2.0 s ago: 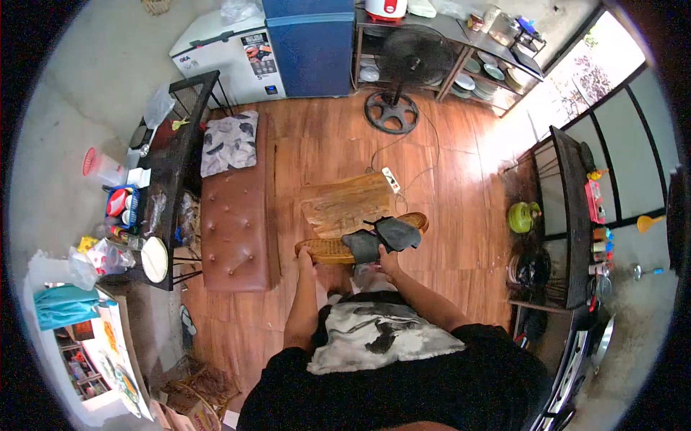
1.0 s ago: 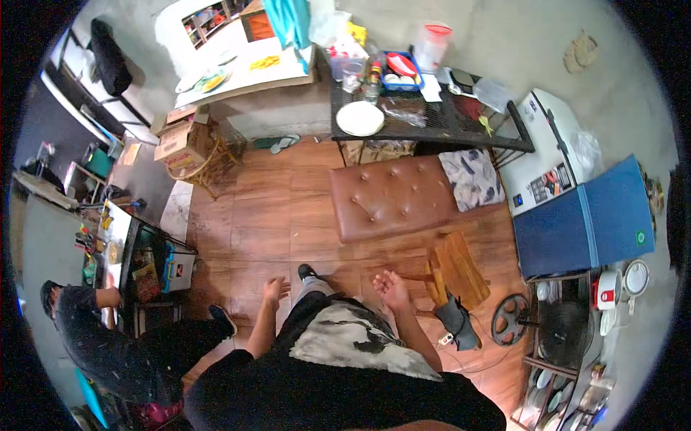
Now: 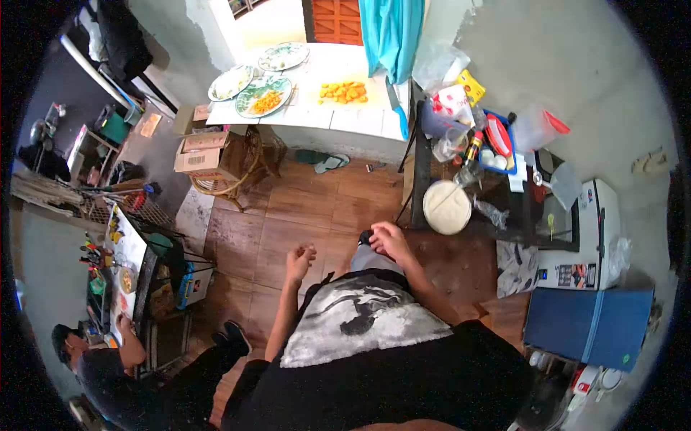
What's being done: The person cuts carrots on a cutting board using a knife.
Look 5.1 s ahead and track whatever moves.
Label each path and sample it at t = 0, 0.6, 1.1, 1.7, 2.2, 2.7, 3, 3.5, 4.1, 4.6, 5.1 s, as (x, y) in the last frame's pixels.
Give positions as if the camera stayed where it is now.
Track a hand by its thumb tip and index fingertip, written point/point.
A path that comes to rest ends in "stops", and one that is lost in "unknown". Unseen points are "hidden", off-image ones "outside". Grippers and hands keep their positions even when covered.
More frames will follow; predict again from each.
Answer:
blue-handled knife: (396, 107) (393, 96) (366, 101) (352, 90) (360, 92) (329, 85) (340, 87) (346, 87) (342, 93) (345, 97) (346, 97)
pile of round carrot slices: (343, 93) (343, 93) (343, 93) (344, 85) (346, 81) stops
left hand: (311, 246)/(313, 247) (322, 113)/(317, 108) (320, 104)/(315, 100) (319, 103)/(315, 100) (320, 106)/(316, 104) (319, 101)/(315, 102) (322, 97)/(318, 98) stops
right hand: (375, 228)/(371, 228) (393, 115)/(401, 102) (380, 117)/(379, 109) (365, 106)/(359, 93) (380, 105)/(370, 95) (349, 98)/(338, 88) (356, 100)/(346, 88) (362, 102)/(356, 92) (358, 106)/(352, 98) (361, 111)/(353, 98) (362, 110)/(352, 97)

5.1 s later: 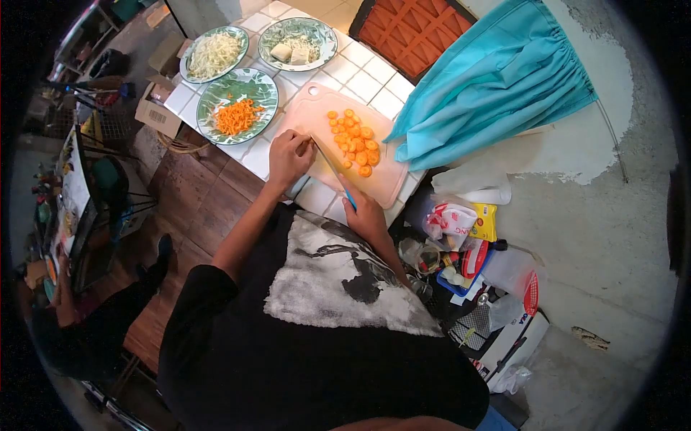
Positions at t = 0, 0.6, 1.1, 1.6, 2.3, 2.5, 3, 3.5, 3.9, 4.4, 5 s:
small carrot piece: (309, 139) hidden hidden hidden hidden hidden hidden hidden hidden (306, 160) (306, 158)
left hand: (312, 145)/(309, 141) (310, 146)/(308, 143) (312, 144)/(308, 141) (313, 145)/(308, 144) (313, 146)/(306, 144) (313, 144)/(305, 142) (313, 149)/(306, 145) (312, 148)/(306, 143) (312, 154)/(304, 154) (309, 159)/(302, 161) (306, 159)/(303, 155)
right hand: (344, 200)/(343, 175) (341, 207)/(338, 178) (342, 202)/(344, 173) (339, 201)/(344, 177) (343, 196)/(348, 183) (344, 195)/(348, 184) (344, 197)/(348, 183) (343, 197)/(346, 183) (353, 190)/(353, 179) (354, 199)/(349, 177) (357, 208)/(346, 182)

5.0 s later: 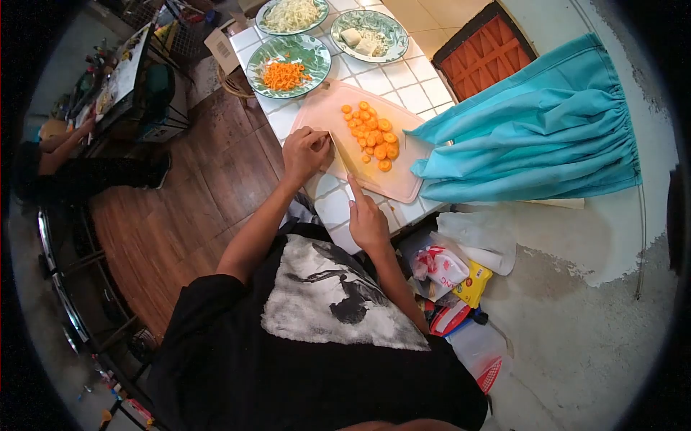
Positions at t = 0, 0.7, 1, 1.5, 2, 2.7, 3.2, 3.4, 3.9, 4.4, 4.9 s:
blue-handled knife: (345, 168) (344, 171) (338, 155) (346, 177) (337, 158) (340, 166) (344, 176) (346, 178) (335, 156) (345, 179) (346, 176)
right hand: (351, 206)/(353, 177) (349, 205)/(351, 177) (344, 188)/(346, 160) (353, 213)/(354, 185) (342, 188)/(344, 160) (347, 199)/(347, 170) (350, 211)/(350, 181) (352, 214)/(352, 185) (343, 187)/(342, 159) (351, 217)/(352, 187) (352, 213)/(352, 184)

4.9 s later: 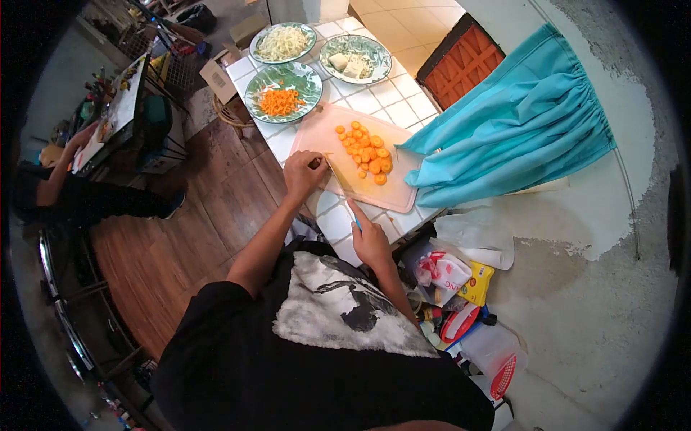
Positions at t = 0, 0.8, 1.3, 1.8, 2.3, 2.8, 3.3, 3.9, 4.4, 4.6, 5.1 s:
blue-handled knife: (344, 191) (354, 190) (358, 195) (360, 194) (359, 194) (359, 193) (360, 194) (364, 191) (362, 192) (361, 192) (367, 191)
left hand: (324, 160)/(321, 157) (323, 159)/(319, 157) (327, 170)/(323, 150) (322, 168)/(322, 158) (323, 165)/(327, 154) (326, 163)/(331, 153) (332, 169)/(330, 169) (329, 163)/(328, 162) (324, 170)/(323, 170) (324, 169)/(323, 169) (330, 171)/(333, 162)
right hand: (353, 226)/(351, 198) (358, 218)/(359, 192) (363, 222)/(364, 197) (364, 219)/(366, 195) (363, 220)/(366, 196) (363, 221)/(365, 197) (363, 220)/(366, 197) (366, 217)/(370, 195) stops

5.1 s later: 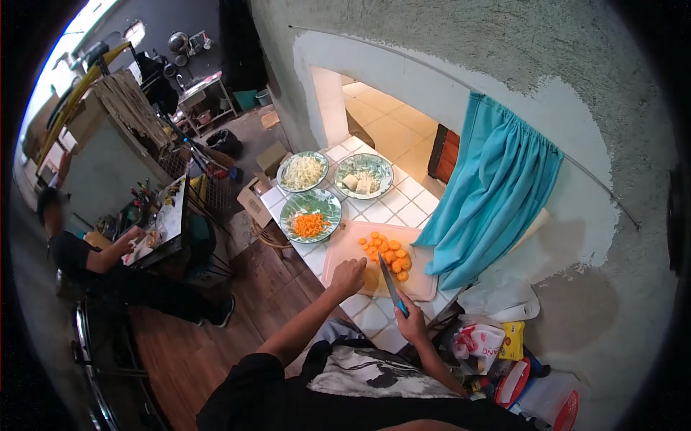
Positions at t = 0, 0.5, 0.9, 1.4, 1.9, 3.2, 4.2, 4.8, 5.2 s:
blue-handled knife: (393, 288) (392, 287) (392, 287) (394, 286) (386, 290) (405, 301) (379, 294) (372, 301) (374, 302)
small carrot piece: (365, 264) (354, 258) (306, 211) hidden hidden hidden hidden hidden hidden
small carrot piece: hidden hidden hidden hidden hidden (381, 271) (359, 275) stops
left hand: (360, 277)/(361, 269) (356, 268)/(354, 259) (305, 212)/(304, 208) (352, 281)/(353, 267) (357, 278)/(358, 272) (373, 282)/(381, 270) (356, 281)/(354, 277) (356, 279)/(354, 276) (350, 274)/(350, 270)
right hand: (396, 309)/(399, 290) (395, 309)/(397, 290) (396, 308)/(398, 289) (397, 307)/(399, 288) (392, 309)/(392, 292) (415, 322)/(413, 305) (388, 314)/(386, 299) (381, 317)/(378, 303) (383, 313)/(379, 300)

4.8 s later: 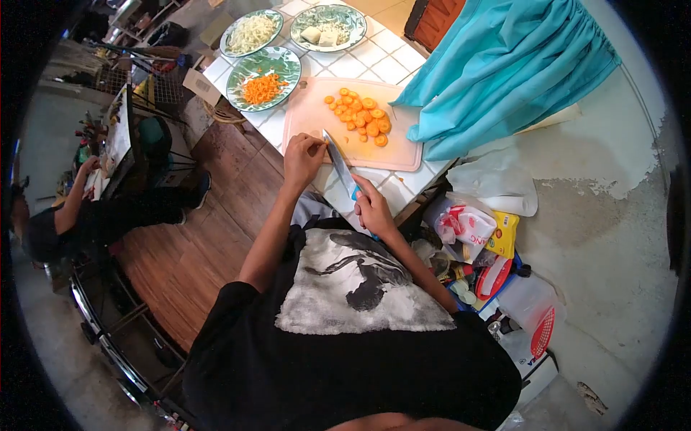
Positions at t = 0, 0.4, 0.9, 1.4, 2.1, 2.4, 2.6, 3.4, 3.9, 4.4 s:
blue-handled knife: (344, 173) (347, 175) (299, 113) (309, 106) (395, 167) (379, 158) (373, 151) (362, 142) (343, 162) (329, 166)
small carrot piece: hidden hidden hidden hidden (349, 137) hidden hidden hidden (317, 125) (319, 123)
left hand: (323, 147)/(321, 144) (316, 142)/(315, 137) (297, 150)/(297, 145) (298, 143)/(295, 135) (341, 146)/(344, 138) (338, 146)/(333, 146) (329, 137)/(325, 135) (318, 123)/(316, 122) stops
right hand: (356, 192)/(352, 175) (358, 188)/(353, 172) (303, 124)/(297, 103) (318, 126)/(314, 105) (396, 189)/(398, 172) (382, 181)/(383, 164) (372, 174)/(375, 157) (360, 170)/(364, 163) (342, 189)/(352, 168) (327, 195)/(334, 173)

